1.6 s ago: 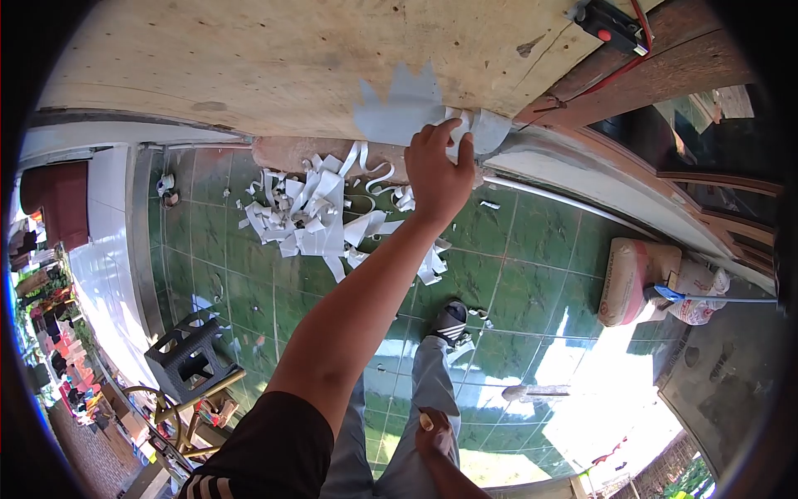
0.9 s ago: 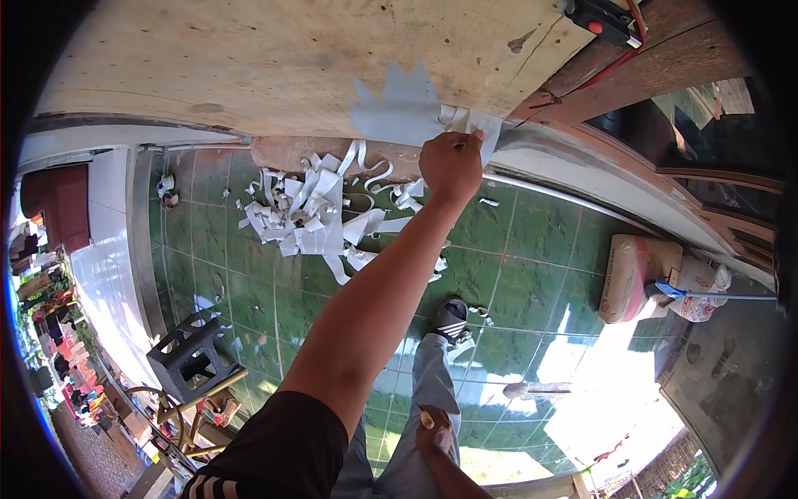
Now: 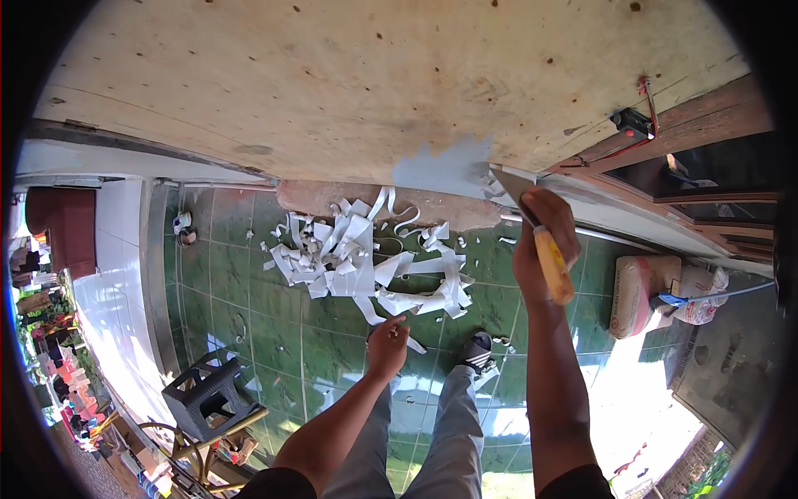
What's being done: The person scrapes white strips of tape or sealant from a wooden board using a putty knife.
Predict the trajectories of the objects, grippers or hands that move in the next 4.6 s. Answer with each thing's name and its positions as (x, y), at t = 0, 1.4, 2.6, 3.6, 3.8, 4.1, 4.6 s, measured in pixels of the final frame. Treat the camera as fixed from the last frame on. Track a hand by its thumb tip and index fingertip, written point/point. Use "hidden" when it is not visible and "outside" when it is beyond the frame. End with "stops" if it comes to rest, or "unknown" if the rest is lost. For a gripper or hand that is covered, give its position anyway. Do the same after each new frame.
putty knife with wooden handle: (540, 232) (542, 162) (548, 320) (531, 216) (519, 162) stops
left hand: (406, 328)/(403, 320) (385, 343)/(384, 338) (487, 145)/(485, 149) (462, 177)/(452, 169) (458, 161)/(456, 159) (440, 169)/(441, 170) (429, 186)/(430, 186)
right hand: (530, 213)/(526, 197) (531, 150)/(525, 142) (531, 311)/(529, 306) (511, 196)/(508, 187) (507, 157)/(498, 142) (509, 151)/(500, 139) (510, 147)/(503, 140)

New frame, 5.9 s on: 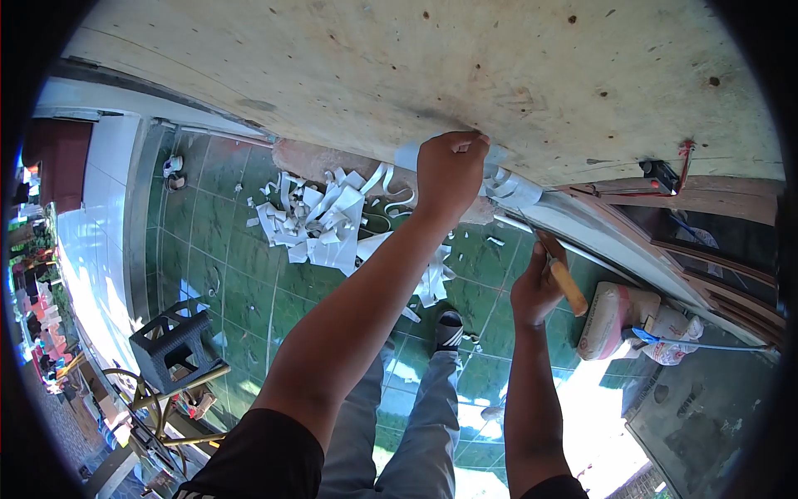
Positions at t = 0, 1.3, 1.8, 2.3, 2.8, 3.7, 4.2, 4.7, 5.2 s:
putty knife with wooden handle: (555, 264) (538, 179) (563, 229) (557, 246) (556, 249) (561, 229) (519, 183) (524, 181) (504, 175)
left hand: (486, 143)/(484, 142) (460, 149)/(461, 145) (488, 140)/(484, 141) (488, 161)/(488, 167) (489, 138)/(489, 140) (482, 187)/(478, 186) (464, 166)/(462, 159) (459, 153)/(459, 146) (464, 153)/(466, 147)
right hand: (540, 244)/(540, 236) (525, 163)/(521, 151) (544, 208)/(544, 198) (538, 228)/(538, 216) (536, 233)/(538, 220) (540, 208)/(540, 199) (510, 177)/(506, 153) (509, 180)/(507, 153) (502, 181)/(497, 158)

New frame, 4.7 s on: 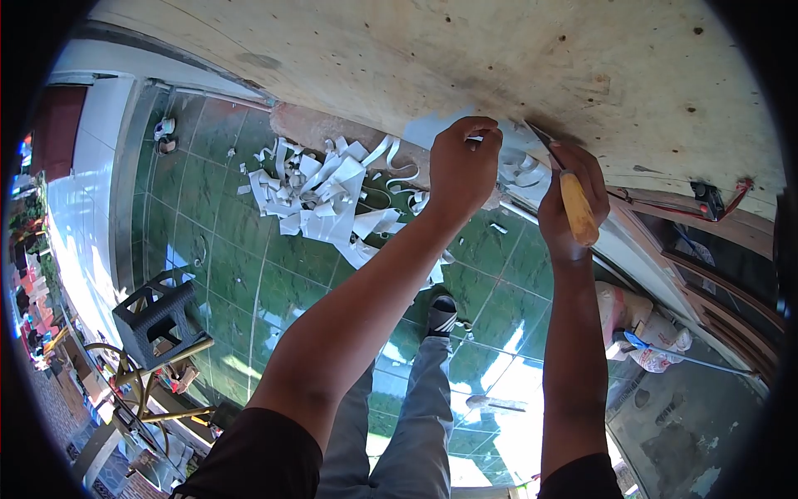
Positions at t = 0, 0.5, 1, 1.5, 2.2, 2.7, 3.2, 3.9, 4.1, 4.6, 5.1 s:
putty knife with wooden handle: (566, 176) (541, 165) (567, 175) (557, 178) (575, 258) (513, 307) (496, 321) (486, 335) (484, 335) (579, 229) (562, 176)
bunch of white tape strips: (520, 170) (520, 170) (520, 170) (520, 170) (520, 170) (520, 170) (549, 174) (537, 171) (536, 172) (522, 169) (522, 169)
left hand: (495, 133)/(492, 125) (499, 134)/(499, 128) (503, 130)/(504, 125) (503, 127)/(502, 125) (521, 130)/(511, 127) (510, 140)/(506, 142) (544, 151)/(533, 150) (522, 164)/(514, 165) (514, 171)/(504, 158) (511, 131)/(498, 134) (506, 140)/(495, 139)
right hand: (548, 173)/(553, 143) (537, 172)/(536, 146) (556, 168)/(556, 145) (542, 168)/(550, 143) (561, 236)/(562, 228) (499, 294)/(499, 288) (482, 311)/(481, 304) (473, 328)/(470, 322) (471, 329)/(469, 323) (559, 203)/(567, 189) (552, 174)/(551, 146)

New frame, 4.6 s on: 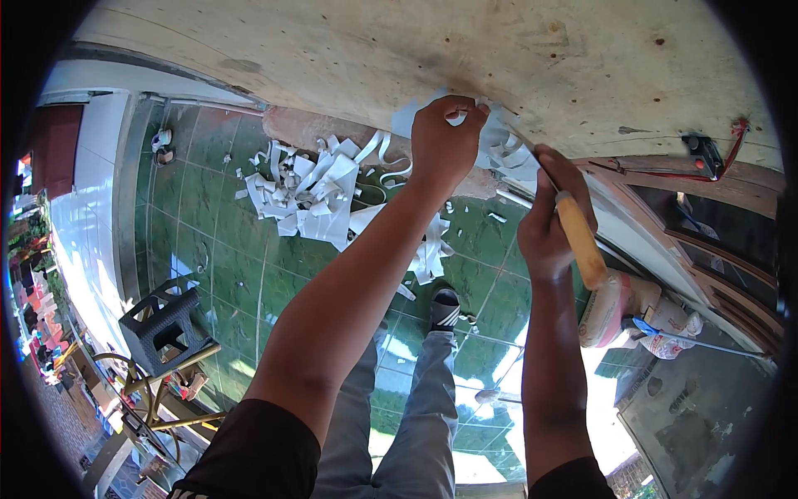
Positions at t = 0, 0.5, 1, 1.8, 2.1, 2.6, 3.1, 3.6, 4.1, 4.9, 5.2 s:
putty knife with wooden handle: (564, 200) (543, 147) (537, 152) (568, 172) (551, 256) (501, 288) (489, 294) (534, 275) (504, 294) (496, 301) (493, 306)
left hand: (485, 107)/(474, 112) (482, 117)/(472, 118) (484, 106)/(476, 105) (492, 103)/(485, 108) (490, 105)/(490, 110) (489, 115)/(488, 119) (487, 126)/(487, 133) (506, 117)/(492, 125) (498, 131)/(492, 137) (481, 117)/(458, 113) (488, 110)/(473, 129)
right hand: (539, 174)/(544, 157) (533, 147)/(526, 117) (524, 143)/(525, 115) (549, 151)/(544, 138) (535, 237)/(534, 226) (487, 277)/(487, 269) (473, 284)/(473, 276) (514, 261)/(513, 250) (486, 281)/(485, 272) (480, 290)/(478, 281) (476, 296)/(475, 286)

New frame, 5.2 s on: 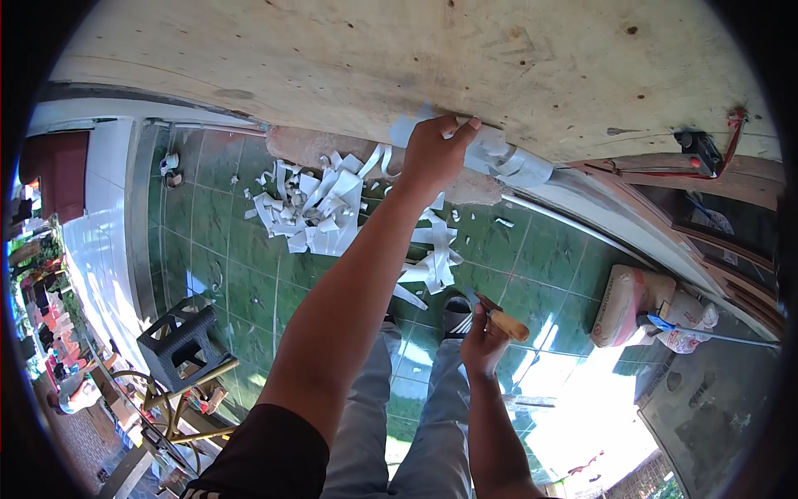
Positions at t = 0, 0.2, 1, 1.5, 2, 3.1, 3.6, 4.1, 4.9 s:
putty knife with wooden handle: (496, 317) (493, 320) (550, 233) (571, 205) (572, 215) (511, 187) (524, 185) stops
bunch of white tape strips: (501, 152) (499, 153) (492, 156) (483, 160) (487, 157) (490, 158) (494, 161) (497, 161) (489, 159)
left hand: (475, 121)/(463, 141) (474, 128)/(468, 150) (471, 146)/(467, 161) (465, 161)/(461, 170) (459, 168)/(454, 178) (484, 139)/(476, 140) (483, 147)/(480, 148) (480, 151)/(476, 156) (471, 154)/(475, 179)
right hand: (478, 307)/(477, 298) (477, 311)/(475, 302) (529, 208)/(531, 197) (550, 184)/(552, 170) (547, 212)/(555, 205) (521, 151)/(508, 149) (516, 156)/(503, 155) (516, 163)/(505, 165) (511, 166)/(497, 169)

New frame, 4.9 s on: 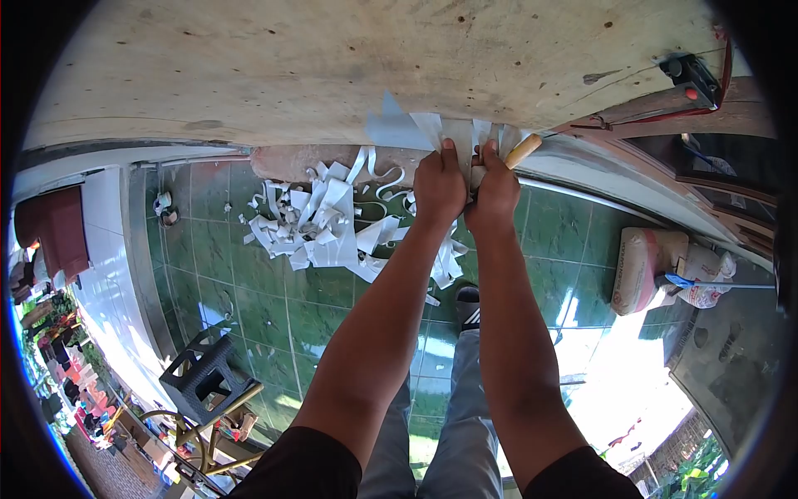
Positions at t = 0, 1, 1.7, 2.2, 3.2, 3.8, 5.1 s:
putty knife with wooden handle: (505, 165) (498, 185) (494, 197) (489, 207) (483, 232) (475, 254) (402, 320)
bunch of white tape strips: (468, 140) (466, 148) (463, 155) (461, 163) (459, 184) (455, 199) (394, 338)
left hand: (447, 138)/(457, 164) (446, 156)/(455, 176) (442, 173)/(453, 196) (443, 189)/(450, 210) (443, 225)/(450, 239) (439, 252)/(446, 266) (385, 321)/(393, 302)
right hand: (493, 143)/(478, 149) (485, 162)/(474, 164) (479, 176)/(469, 178) (474, 191)/(464, 189) (465, 219)/(457, 221) (458, 245)/(449, 248) (386, 322)/(395, 314)

